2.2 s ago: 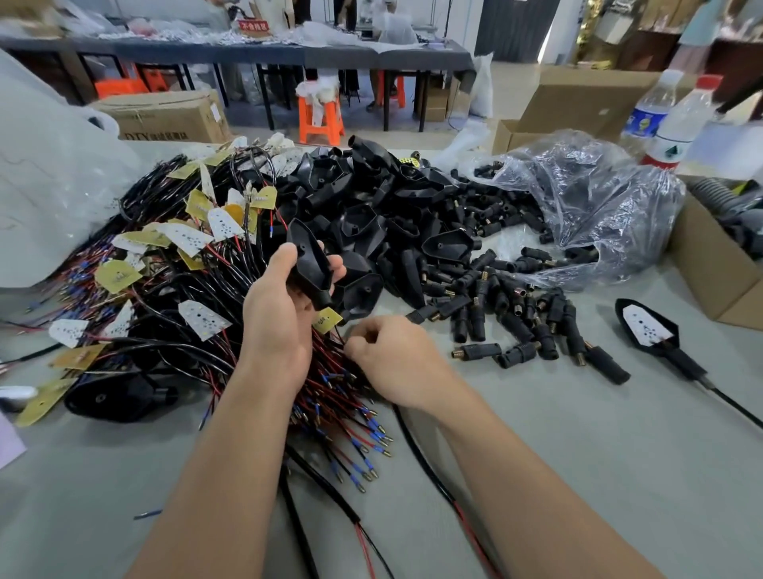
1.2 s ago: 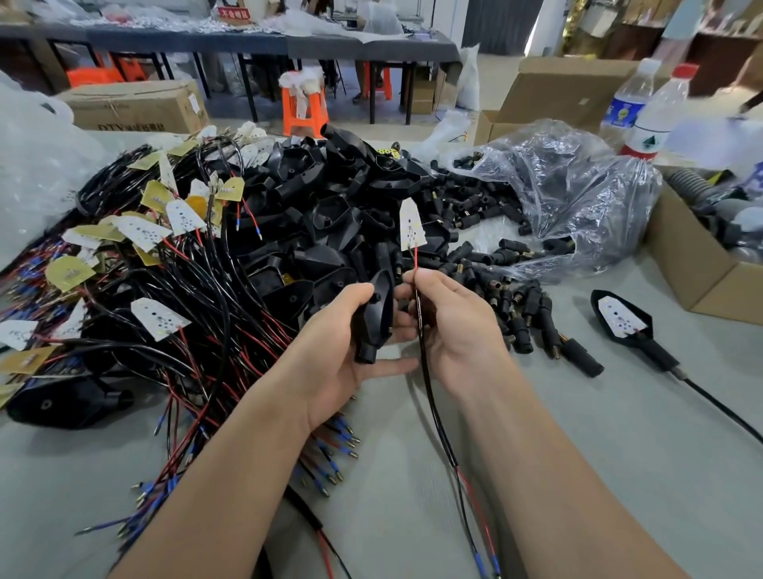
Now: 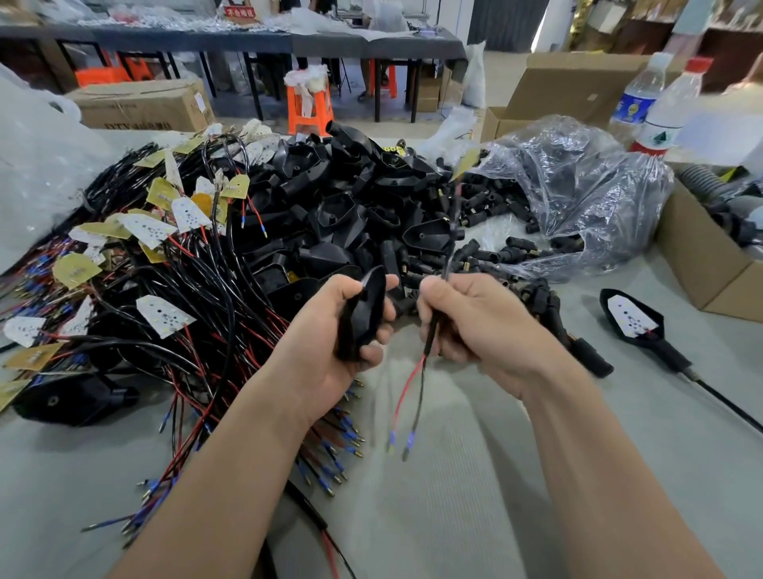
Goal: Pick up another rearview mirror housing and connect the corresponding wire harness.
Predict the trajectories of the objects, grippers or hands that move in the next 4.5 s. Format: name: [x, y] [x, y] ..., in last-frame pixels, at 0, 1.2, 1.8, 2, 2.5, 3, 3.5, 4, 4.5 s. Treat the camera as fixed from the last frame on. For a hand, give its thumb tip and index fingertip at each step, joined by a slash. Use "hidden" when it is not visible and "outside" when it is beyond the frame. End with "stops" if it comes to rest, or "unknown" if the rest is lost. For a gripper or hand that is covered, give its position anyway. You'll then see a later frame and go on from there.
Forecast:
black plastic mirror housing: [361, 314] [370, 321] [383, 324] [383, 319] [431, 296] [442, 293] [470, 271] [441, 273] [432, 276]
wire harness with white LED board: [440, 298] [473, 251] [452, 251] [446, 264] [463, 239] [476, 260] [392, 257] [357, 266] [381, 316]
left hand: [364, 288]/[397, 284] [384, 289]/[394, 300] [385, 282]/[414, 283] [383, 280]/[420, 294] [406, 321]/[417, 302] [383, 308]/[404, 321] [266, 269]/[287, 267] [265, 269]/[247, 237] [404, 307]/[404, 325]
right hand: [419, 282]/[424, 321] [428, 294]/[429, 288] [399, 318]/[401, 316] [381, 330]/[392, 331] [407, 299]/[419, 262] [431, 284]/[440, 277] [487, 256]/[491, 273] [468, 270]/[469, 273] [455, 259]/[442, 253]

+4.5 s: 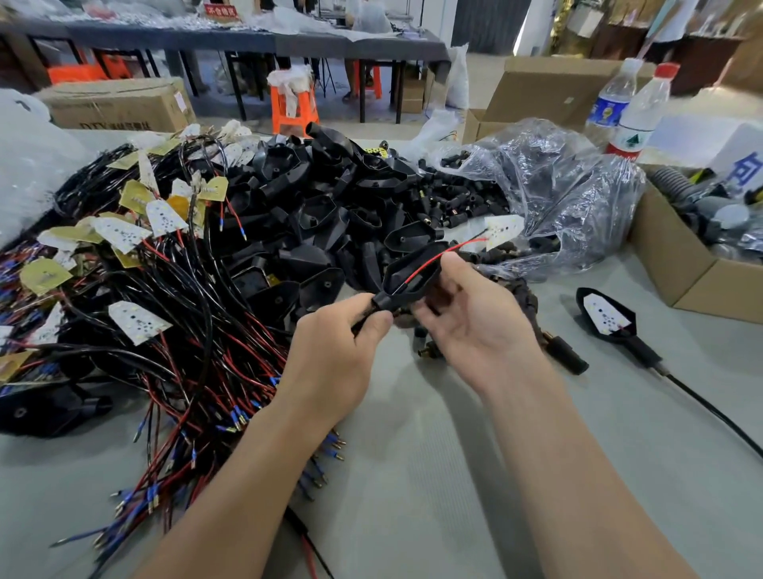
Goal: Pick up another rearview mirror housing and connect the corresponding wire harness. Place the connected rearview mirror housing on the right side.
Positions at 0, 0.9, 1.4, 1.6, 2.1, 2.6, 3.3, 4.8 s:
black plastic mirror housing: [411, 277] [507, 276] [436, 290] [402, 306] [333, 275] [333, 277] [314, 292] [369, 302]
wire harness with white LED board: [361, 318] [433, 383] [427, 465] [428, 483] [428, 412] [466, 280] [440, 302] [454, 262]
left hand: [384, 309]/[384, 327] [438, 383]/[404, 404] [388, 303]/[405, 315] [395, 298]/[416, 308] [329, 283]/[341, 265] [336, 291]/[326, 270] [316, 301]/[323, 277] [349, 278]/[365, 329]
right hand: [434, 261]/[422, 255] [514, 253]/[496, 256] [439, 264]/[410, 281] [405, 272]/[384, 293] [414, 336]/[411, 329] [468, 261]/[454, 246] [426, 306]/[397, 300] [433, 259]/[415, 298]

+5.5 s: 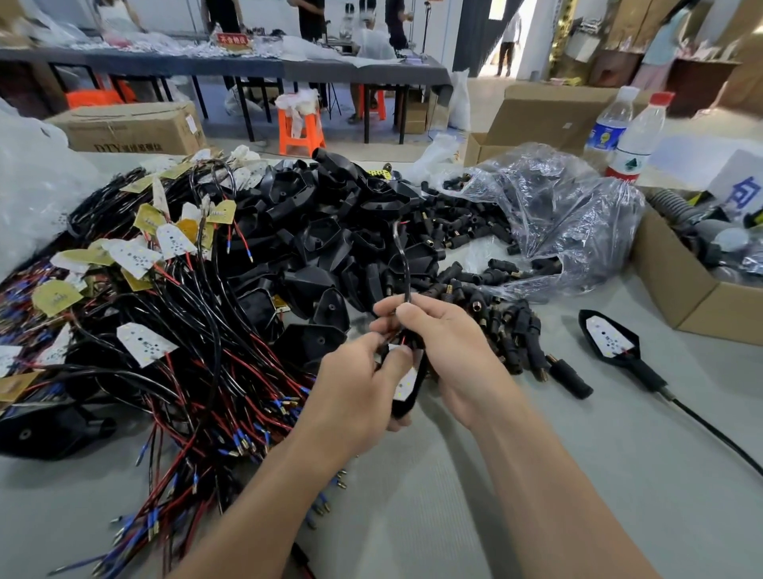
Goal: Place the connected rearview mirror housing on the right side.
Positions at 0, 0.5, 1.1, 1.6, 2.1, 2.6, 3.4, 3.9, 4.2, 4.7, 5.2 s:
black plastic mirror housing: [403, 374] [408, 419] [377, 474] [366, 534] outside outside outside outside outside outside outside
wire harness with white LED board: [405, 286] [369, 330] [374, 359] [438, 388] [404, 442] [379, 447] [357, 459] [358, 459] [358, 454] [361, 454] [374, 451]
black mounting stem with brass threaded tip: hidden hidden hidden hidden hidden hidden [419, 304] [425, 304] [412, 305] [396, 314] [397, 320]
left hand: [405, 344]/[409, 363] [352, 316]/[364, 323] [374, 328]/[378, 359] [440, 403]/[433, 424] [363, 318]/[378, 314] [366, 329]/[370, 326] [375, 337]/[383, 315] [379, 335]/[393, 326] [375, 334]/[383, 322] [385, 335]/[366, 296] [390, 336]/[390, 338]
right hand: [400, 314]/[376, 316] [378, 372]/[361, 367] [389, 323]/[372, 322] [430, 302]/[418, 298] [369, 346]/[363, 371] [394, 341]/[396, 301] [419, 304]/[421, 280] [419, 306]/[420, 288] [408, 306]/[405, 288] [387, 324]/[386, 301] [395, 330]/[392, 313]

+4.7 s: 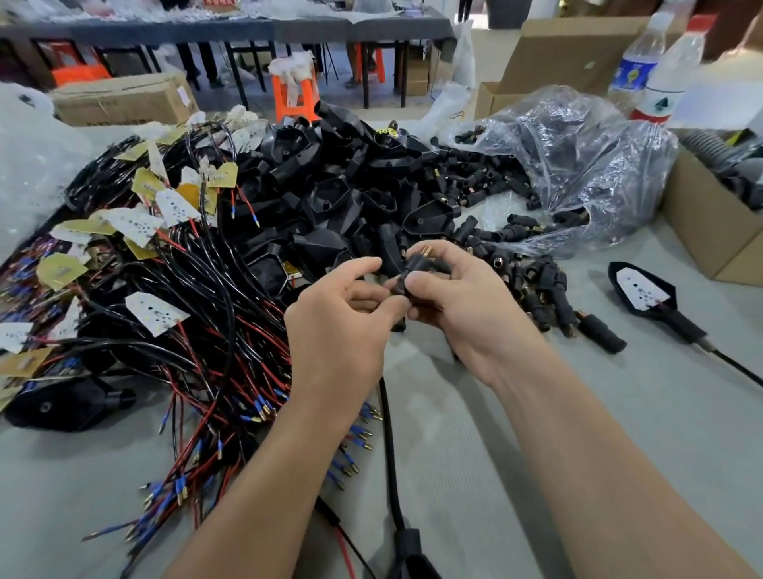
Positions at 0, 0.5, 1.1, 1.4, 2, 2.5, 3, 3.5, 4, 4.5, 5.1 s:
black plastic mirror housing: [411, 560] [412, 555] [411, 548] [414, 543] [414, 545] [414, 535] [413, 531] [413, 523] [414, 515] [414, 518] [415, 524]
wire harness with white LED board: [386, 418] [399, 414] [404, 412] [413, 413] [404, 413] [412, 404] [404, 385] [421, 371] [416, 361] [426, 369] [423, 373]
black mounting stem with brass threaded tip: [415, 272] [416, 279] [423, 278] [423, 286] [443, 281] [443, 290] [436, 281] [444, 272] [450, 265] [450, 274] [439, 280]
left hand: [405, 295]/[383, 255] [411, 296]/[410, 297] [418, 299]/[419, 304] [436, 310]/[425, 315] [443, 303]/[428, 304] [439, 310]/[437, 305] [389, 266]/[410, 272] [383, 267]/[401, 267] [389, 290]/[404, 298] [404, 316]/[415, 321] [408, 292]/[409, 275]
right hand: [405, 284]/[404, 260] [415, 290]/[411, 272] [428, 267]/[419, 262] [422, 285]/[410, 272] [453, 265]/[432, 262] [465, 237]/[445, 240] [444, 242]/[419, 267] [463, 243]/[434, 256] [469, 242]/[447, 251] [464, 247]/[444, 261] [449, 254]/[433, 266]

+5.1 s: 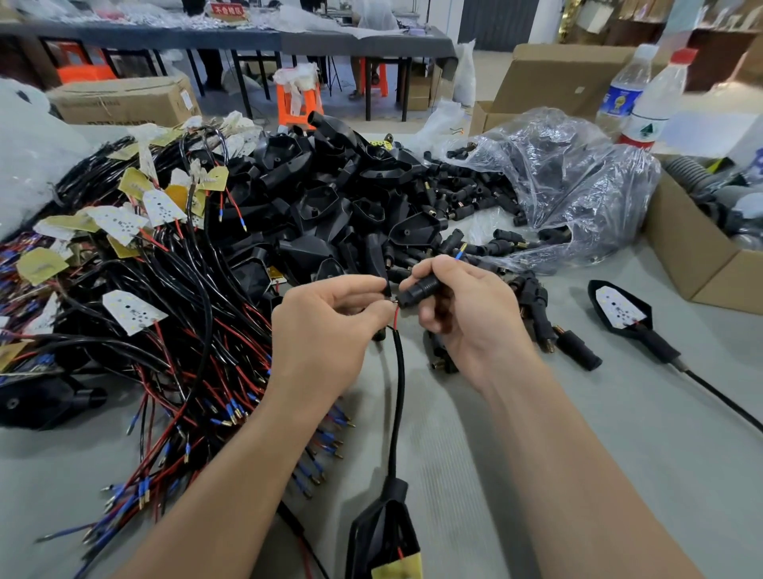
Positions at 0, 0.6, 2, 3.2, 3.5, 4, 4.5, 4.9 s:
black plastic mirror housing: [384, 535] [382, 525] [374, 528] [350, 528] [335, 517] [367, 506] [362, 439] [378, 407]
wire harness with white LED board: [401, 382] [391, 376] [377, 382] [402, 388] [395, 360] [422, 344] [423, 273] [472, 269]
black mounting stem with brass threaded tip: [421, 290] [412, 286] [406, 284] [427, 322] [414, 326] [428, 335] [401, 306] [414, 323]
left hand: [389, 301]/[391, 284] [373, 284]/[378, 280] [403, 298]/[381, 299] [428, 312]/[434, 349] [427, 339]/[407, 343] [412, 343]/[435, 370] [385, 314]/[413, 333] [394, 331]/[423, 352]
right hand: [432, 265]/[414, 276] [426, 261]/[413, 270] [413, 272]/[407, 271] [448, 252]/[442, 272] [436, 259]/[434, 277] [524, 245]/[530, 252] [426, 265]/[411, 269] [495, 246]/[484, 247]

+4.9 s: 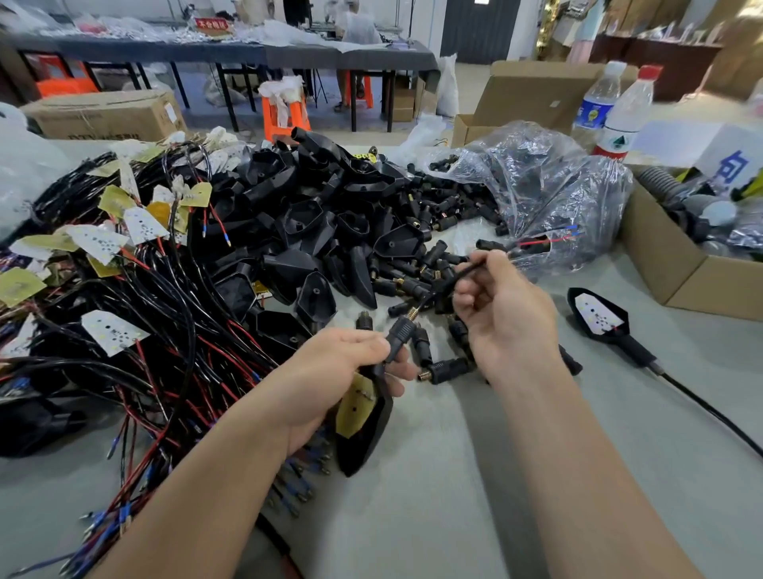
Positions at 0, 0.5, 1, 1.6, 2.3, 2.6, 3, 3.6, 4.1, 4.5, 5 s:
black plastic mirror housing: [364, 420] [369, 333] [355, 322] [349, 319] [349, 316] [342, 306] [359, 304] [344, 302] [343, 301] [332, 304] [390, 305]
wire harness with white LED board: [453, 281] [473, 262] [464, 264] [482, 267] [478, 269] [479, 273] [481, 267] [465, 269] [453, 258] [449, 271] [523, 271]
black mounting stem with brass threaded tip: [398, 334] [427, 286] [408, 301] [414, 297] [405, 296] [405, 291] [412, 285] [402, 290] [398, 281] [392, 286] [451, 275]
left hand: [379, 343]/[408, 364] [362, 317]/[382, 314] [351, 309]/[378, 293] [338, 291]/[368, 293] [329, 285]/[370, 290] [339, 295]/[338, 273] [358, 288]/[365, 284] [340, 298]/[352, 277] [354, 303]/[355, 273] [335, 307]/[349, 270] [399, 320]/[394, 272]
right hand: [476, 257]/[465, 259] [436, 268]/[432, 271] [416, 285]/[416, 282] [413, 315]/[413, 284] [400, 307]/[398, 283] [403, 304]/[403, 277] [414, 292]/[414, 271] [390, 303]/[391, 280] [401, 287]/[399, 280] [419, 267]/[398, 273] [477, 250]/[484, 246]

